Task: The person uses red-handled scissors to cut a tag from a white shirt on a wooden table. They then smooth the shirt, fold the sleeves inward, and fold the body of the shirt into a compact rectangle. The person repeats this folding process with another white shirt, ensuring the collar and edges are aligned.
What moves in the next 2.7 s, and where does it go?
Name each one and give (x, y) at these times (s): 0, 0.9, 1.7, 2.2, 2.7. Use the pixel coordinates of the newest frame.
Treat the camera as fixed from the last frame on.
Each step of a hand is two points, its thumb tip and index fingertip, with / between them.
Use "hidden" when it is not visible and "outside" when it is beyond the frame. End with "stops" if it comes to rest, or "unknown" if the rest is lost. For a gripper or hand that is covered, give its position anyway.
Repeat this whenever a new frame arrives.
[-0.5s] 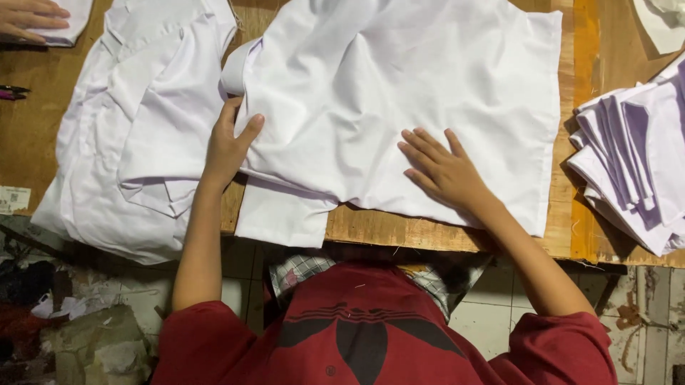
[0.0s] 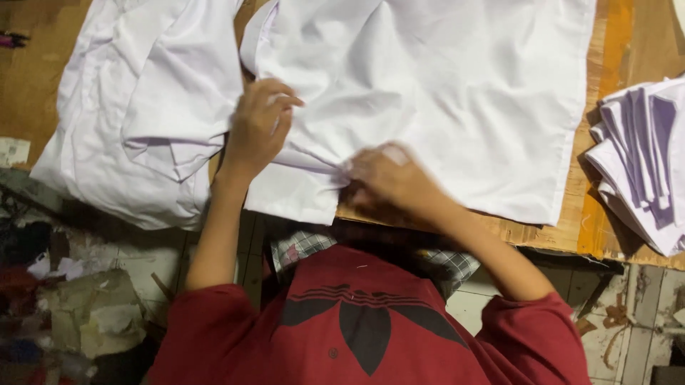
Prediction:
white short-sleeved collared shirt: (420, 83) (406, 110) (420, 90) (414, 95) (417, 98)
left hand: (290, 107)/(297, 96) (291, 148)/(304, 140) (286, 116)/(279, 103) (450, 218)/(464, 203) (477, 213)/(482, 178)
right hand: (363, 197)/(362, 174) (368, 220)/(349, 186) (553, 182)/(570, 191) (549, 185)/(561, 202) (563, 175)/(579, 180)

